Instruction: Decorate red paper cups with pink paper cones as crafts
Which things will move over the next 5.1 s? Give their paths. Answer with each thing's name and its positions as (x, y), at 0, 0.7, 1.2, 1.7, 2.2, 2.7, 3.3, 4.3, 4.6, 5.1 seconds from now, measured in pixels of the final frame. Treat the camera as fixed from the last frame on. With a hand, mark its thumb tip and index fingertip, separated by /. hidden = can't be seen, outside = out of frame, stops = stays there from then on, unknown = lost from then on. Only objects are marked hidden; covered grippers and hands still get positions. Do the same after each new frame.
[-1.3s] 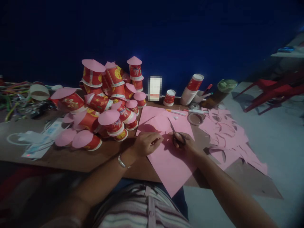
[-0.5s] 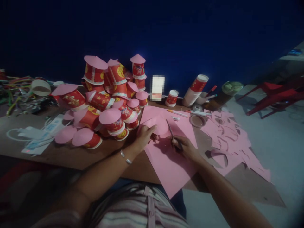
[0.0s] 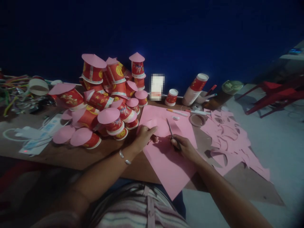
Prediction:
left hand: (158, 127)/(156, 140) (157, 126)/(154, 136) (155, 125)/(152, 132) (157, 124)/(148, 129) (159, 126)/(149, 130) (158, 126)/(151, 130) (160, 126)/(150, 130) (158, 125)/(153, 127) stops

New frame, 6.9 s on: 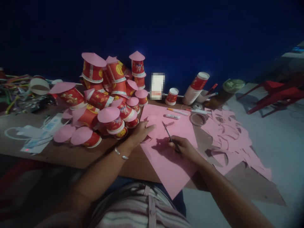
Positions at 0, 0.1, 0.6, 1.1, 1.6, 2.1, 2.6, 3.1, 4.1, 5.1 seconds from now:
left hand: (157, 126)/(154, 128) (156, 126)/(154, 128) (157, 127)/(155, 129) (158, 127)/(156, 128) (158, 125)/(157, 126) (157, 125)/(156, 125) (157, 126)/(156, 122) (158, 130)/(157, 126) (159, 131)/(157, 128) (158, 128)/(158, 126)

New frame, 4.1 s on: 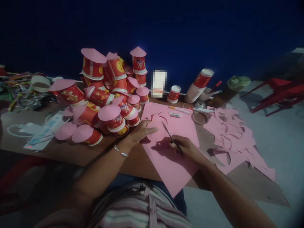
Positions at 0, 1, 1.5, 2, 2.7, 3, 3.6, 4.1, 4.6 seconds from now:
left hand: (160, 129)/(158, 127) (159, 127)/(159, 124) (159, 124)/(158, 120) (158, 125)/(158, 121) (158, 123)/(158, 120) (159, 124)/(157, 121) (159, 124)/(158, 121) (160, 126)/(159, 123) (159, 126)/(158, 125)

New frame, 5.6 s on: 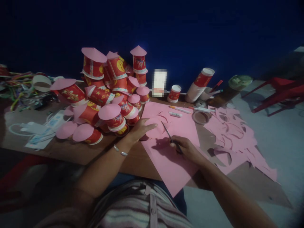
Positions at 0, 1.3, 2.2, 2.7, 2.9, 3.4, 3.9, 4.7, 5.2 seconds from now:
black-handled scissors: (171, 137) (170, 138) (170, 138) (175, 134) (177, 133) (167, 140) (165, 133) (170, 124) (177, 121)
pink paper circle: (155, 127) (155, 129) (155, 129) (153, 129) (153, 128) (152, 124) (152, 123) (157, 125) (162, 121)
left hand: (159, 125)/(158, 123) (159, 126)/(157, 126) (159, 126)/(157, 126) (157, 123)/(157, 123) (157, 123)/(155, 126) (152, 119)/(152, 116) (151, 119)/(151, 116) (156, 123)/(156, 121) (149, 116)/(149, 123)
right hand: (169, 143)/(170, 147) (168, 144)/(170, 147) (168, 144)/(168, 146) (172, 138)/(170, 139) (173, 137)/(171, 136) (170, 142)/(165, 139) (169, 137)/(167, 137) (163, 128)/(167, 127) (171, 123)/(173, 126)

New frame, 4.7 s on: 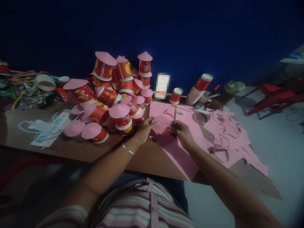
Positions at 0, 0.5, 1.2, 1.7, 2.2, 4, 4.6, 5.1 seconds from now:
black-handled scissors: (174, 124) (180, 121) (178, 124) (176, 126) (170, 130) (174, 126) stops
left hand: (161, 122)/(161, 121) (155, 116)/(154, 123) (160, 120)/(159, 120) (165, 126)/(163, 123) (158, 119)/(159, 115) (164, 123)/(157, 131) (163, 123)/(162, 122) (161, 122)/(159, 122)
right hand: (168, 127)/(171, 126) (175, 123)/(176, 125) (170, 129)/(171, 126) (170, 129)/(171, 130) (166, 134)/(166, 136) (169, 129)/(172, 133) (171, 128)/(174, 134) (170, 131)/(171, 130)

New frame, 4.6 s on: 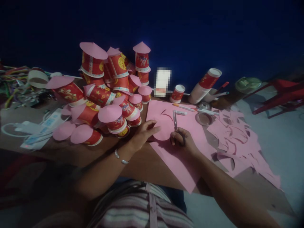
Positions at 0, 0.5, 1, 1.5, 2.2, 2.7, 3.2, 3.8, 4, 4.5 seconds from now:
black-handled scissors: (176, 129) (176, 130) (173, 133) (167, 137) (167, 138) (167, 138) (167, 136) (182, 143) (185, 145) (189, 148)
pink paper circle: (163, 128) (159, 124) (154, 122) (156, 126) (156, 126) (157, 126) (154, 122) (155, 122) (157, 125) (160, 130)
left hand: (161, 127)/(161, 125) (159, 125)/(157, 125) (154, 121)/(153, 119) (157, 124)/(157, 122) (157, 123)/(157, 122) (157, 123)/(156, 123) (154, 121)/(154, 120) (157, 123)/(154, 122) (159, 126)/(156, 123) (161, 134)/(157, 124)
right hand: (170, 132)/(174, 138) (168, 135)/(170, 134) (167, 141)/(169, 141) (164, 146)/(166, 145) (163, 145)/(167, 147) (163, 144)/(165, 146) (163, 146)/(163, 142) (187, 144)/(179, 139) (189, 147)/(181, 139) (199, 148)/(185, 141)

